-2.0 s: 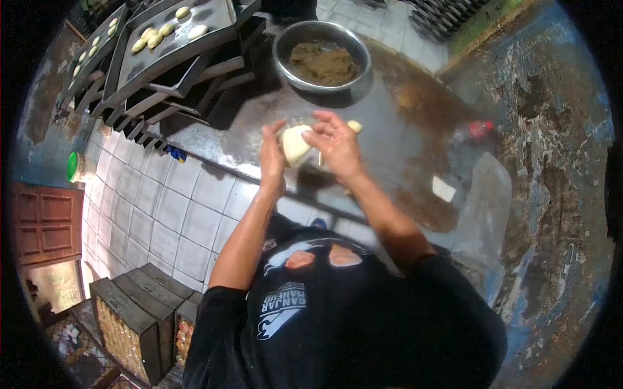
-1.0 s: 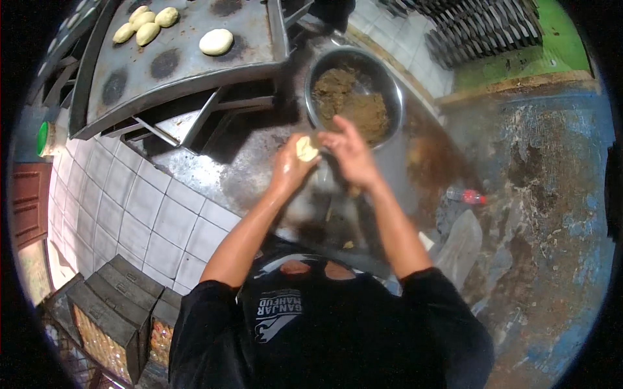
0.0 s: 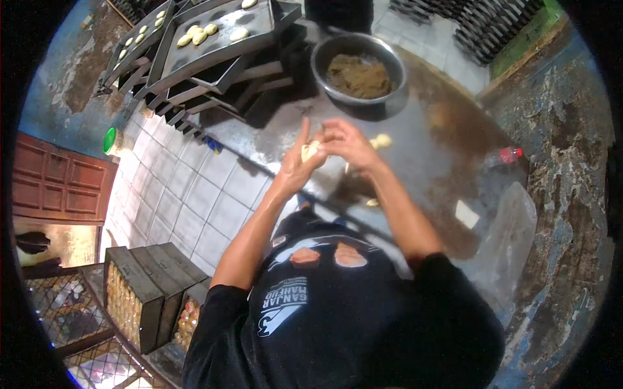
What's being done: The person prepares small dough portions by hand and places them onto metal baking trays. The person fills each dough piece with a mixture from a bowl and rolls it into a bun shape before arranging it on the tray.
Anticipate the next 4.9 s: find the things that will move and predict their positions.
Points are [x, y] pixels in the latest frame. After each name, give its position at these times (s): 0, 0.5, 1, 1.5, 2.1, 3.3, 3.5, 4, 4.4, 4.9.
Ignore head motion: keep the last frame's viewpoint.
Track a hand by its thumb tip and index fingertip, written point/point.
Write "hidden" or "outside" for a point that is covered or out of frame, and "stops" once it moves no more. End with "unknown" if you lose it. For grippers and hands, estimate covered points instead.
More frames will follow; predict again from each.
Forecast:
pale dough piece: [311, 151] [240, 114] [199, 53] [204, 52] stops
pale dough piece: [210, 29] [210, 29] [210, 29] [210, 29] [308, 135] [334, 103] [347, 111] [346, 138] [321, 150] [332, 142]
left hand: [323, 151]/[318, 133] [229, 113]/[246, 98] [193, 140]/[189, 131] [195, 155]/[196, 149] [290, 119]/[302, 127] [344, 108]/[337, 98] [355, 116]/[349, 104] [357, 128]/[361, 125] [341, 148]/[321, 119] [278, 112]/[302, 105]
right hand: [321, 149]/[322, 126] [237, 129]/[248, 115] [207, 58]/[204, 48] [207, 18]/[213, 14] [305, 142]/[306, 129] [357, 90]/[355, 86] [356, 108]/[362, 96] [369, 137]/[375, 121] [328, 142]/[323, 126] [278, 130]/[277, 121]

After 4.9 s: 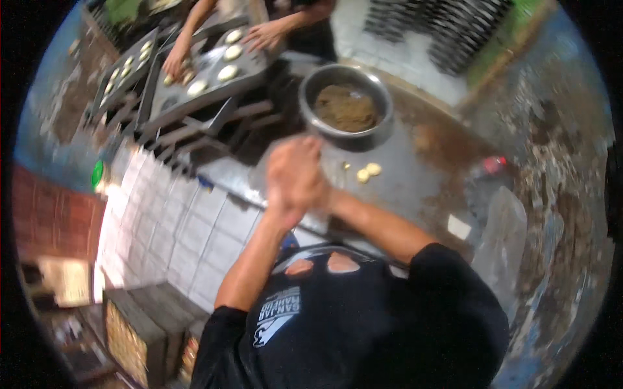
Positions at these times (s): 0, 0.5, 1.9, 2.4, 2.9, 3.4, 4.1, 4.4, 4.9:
pale dough piece: [335, 179] [347, 170] [170, 98] stops
pale dough piece: hidden hidden hidden [177, 110] [306, 159] [325, 189] [325, 133] [334, 139] [345, 177]
left hand: [283, 153]/[303, 143] [341, 164]/[355, 152] [174, 199]/[180, 196] [169, 142]/[169, 136] [287, 150]/[300, 154] [336, 191]/[332, 176] [336, 139]/[328, 124] [345, 143]/[337, 136] [358, 184]/[350, 169]
right hand: [285, 172]/[284, 164] [335, 177]/[344, 169] [161, 91]/[161, 92] [167, 110]/[165, 98] [302, 168]/[301, 155] [345, 147]/[343, 145] [357, 120]/[355, 115] [347, 142]/[341, 125] [364, 187]/[358, 169]

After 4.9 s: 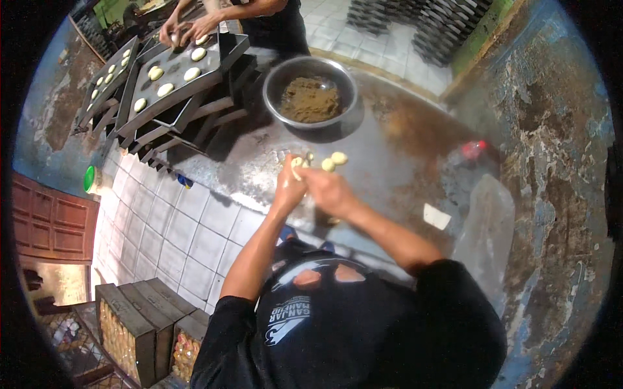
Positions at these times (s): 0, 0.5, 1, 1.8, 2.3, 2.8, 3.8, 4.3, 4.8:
pale dough piece: [297, 166] [280, 180] [226, 167] [184, 92] [173, 67] stops
pale dough piece: [157, 75] [157, 75] [157, 75] [157, 75] [142, 92] [260, 147] [284, 127] [316, 134] [292, 157]
left hand: [313, 173]/[304, 159] [291, 175]/[287, 161] [200, 163]/[218, 147] [145, 203]/[148, 200] [137, 148]/[140, 142] [245, 134]/[256, 145] [294, 132]/[288, 117] [323, 144]/[318, 122] [299, 152]/[300, 139]
right hand: [313, 175]/[304, 157] [297, 171]/[297, 163] [213, 174]/[217, 161] [174, 67]/[181, 59] [146, 93]/[146, 79] [256, 150]/[259, 143] [325, 117]/[326, 117] [323, 130]/[337, 120] [303, 154]/[307, 143]

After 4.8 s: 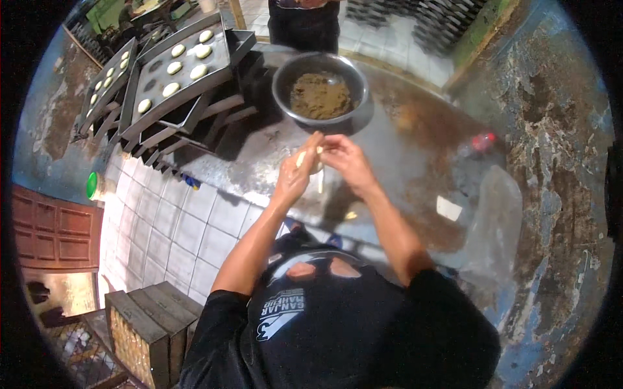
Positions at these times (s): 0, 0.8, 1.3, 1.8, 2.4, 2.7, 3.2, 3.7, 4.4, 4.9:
pale dough piece: [171, 89] [171, 89] [171, 89] [171, 89] [171, 89] [171, 89] [171, 89] [156, 97] [104, 95] [71, 103]
pale dough piece: [144, 106] [144, 106] [144, 106] [144, 106] [144, 106] [144, 106] [144, 106] [130, 115] [88, 124] [66, 131]
pale dough piece: [174, 68] [174, 68] [174, 68] [174, 68] [174, 68] [174, 68] [174, 68] [156, 74] [100, 74] [65, 102]
pale dough piece: [307, 156] [166, 133] [153, 105] [146, 85] [146, 85] [146, 85] [146, 85] [128, 90] [81, 101] [58, 126]
metal baking tray: [176, 72] [176, 72] [176, 72] [176, 72] [176, 72] [176, 72] [176, 72] [159, 78] [105, 81] [70, 104]
left hand: [316, 150]/[314, 137] [147, 121]/[151, 113] [136, 183]/[127, 180] [211, 262]/[210, 265] [183, 241]/[185, 240] [168, 215]/[173, 214] [122, 133]/[136, 131] [121, 133]/[123, 132] [84, 155]/[86, 151] [67, 151]/[67, 150]
right hand: [320, 153]/[322, 140] [148, 114]/[152, 123] [144, 96]/[146, 86] [215, 137]/[217, 134] [317, 99]/[316, 94] [262, 87]/[267, 82] [192, 75]/[188, 61] [161, 139]/[158, 123] [128, 156]/[127, 154] [117, 95]/[116, 89]

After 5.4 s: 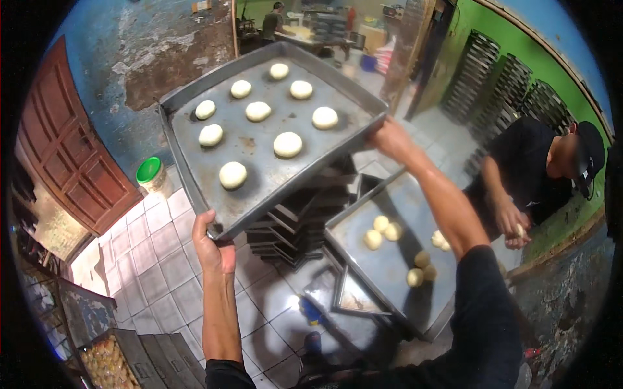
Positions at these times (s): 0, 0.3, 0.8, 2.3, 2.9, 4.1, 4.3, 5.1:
pale dough piece: [287, 145] [302, 121] [249, 125] [318, 129] [318, 129] hidden hidden hidden
pale dough piece: [233, 175] [242, 155] [193, 165] [284, 147] [284, 147] hidden hidden hidden
pale dough piece: [258, 111] [269, 87] [215, 92] [287, 114] [287, 114] hidden hidden hidden
pale dough piece: [210, 135] [218, 114] [166, 124] [255, 128] [255, 128] hidden hidden hidden
pale dough piece: [429, 272] [429, 272] [429, 272] [429, 272] [429, 272] [463, 380] [467, 367] [476, 327]
metal baking tray: [263, 124] [272, 103] [222, 110] [289, 118] stops
metal baking tray: [331, 151] [340, 138] [306, 136] [277, 164] [277, 164] hidden hidden hidden
left hand: [209, 210]/[211, 207] [214, 196]/[215, 191] [169, 217]/[170, 204] [253, 188]/[248, 188] [270, 174]/[239, 158] [468, 367]/[461, 360] [437, 379]/[437, 369] [473, 333]/[476, 323]
right hand: [372, 140]/[373, 135] [378, 134]/[376, 130] [300, 185]/[305, 184] [361, 148]/[375, 141] [410, 236]/[409, 234] [475, 381]/[476, 374] [453, 373]/[455, 368] [481, 336]/[486, 325]

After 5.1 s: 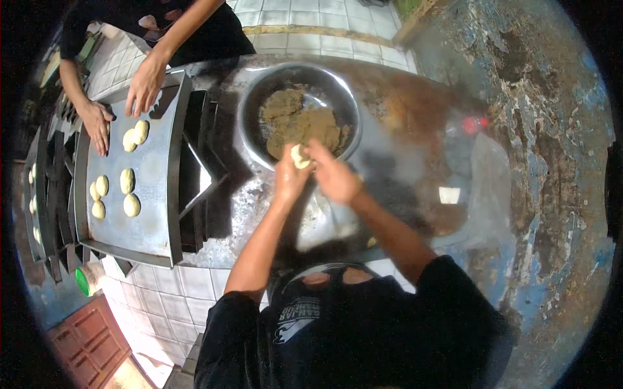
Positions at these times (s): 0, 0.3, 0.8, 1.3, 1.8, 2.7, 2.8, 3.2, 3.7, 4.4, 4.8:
pale dough piece: [301, 156] [321, 177] [333, 227] [309, 267] [213, 290] [116, 224] stops
pale dough piece: [98, 209] [98, 209] [98, 209] [98, 209] [98, 209] [98, 209] [100, 212] [159, 287] [301, 244] [279, 176] [294, 171]
left hand: [311, 162]/[301, 148] [335, 187]/[321, 166] [353, 231]/[347, 223] [327, 264]/[316, 240] [183, 312]/[183, 275] [134, 299]/[131, 289] [129, 298]/[126, 288] [147, 280]/[155, 269] [285, 240]/[280, 224] [297, 184]/[287, 166] [303, 170]/[292, 157]
right hand: [318, 164]/[314, 144] [335, 175]/[338, 155] [360, 234]/[364, 213] [332, 277]/[327, 264] [194, 306]/[194, 298] [93, 197]/[94, 189] [99, 203]/[91, 196] [164, 293]/[150, 284] [300, 249]/[300, 230] [317, 142]/[324, 134] [302, 181]/[301, 158]

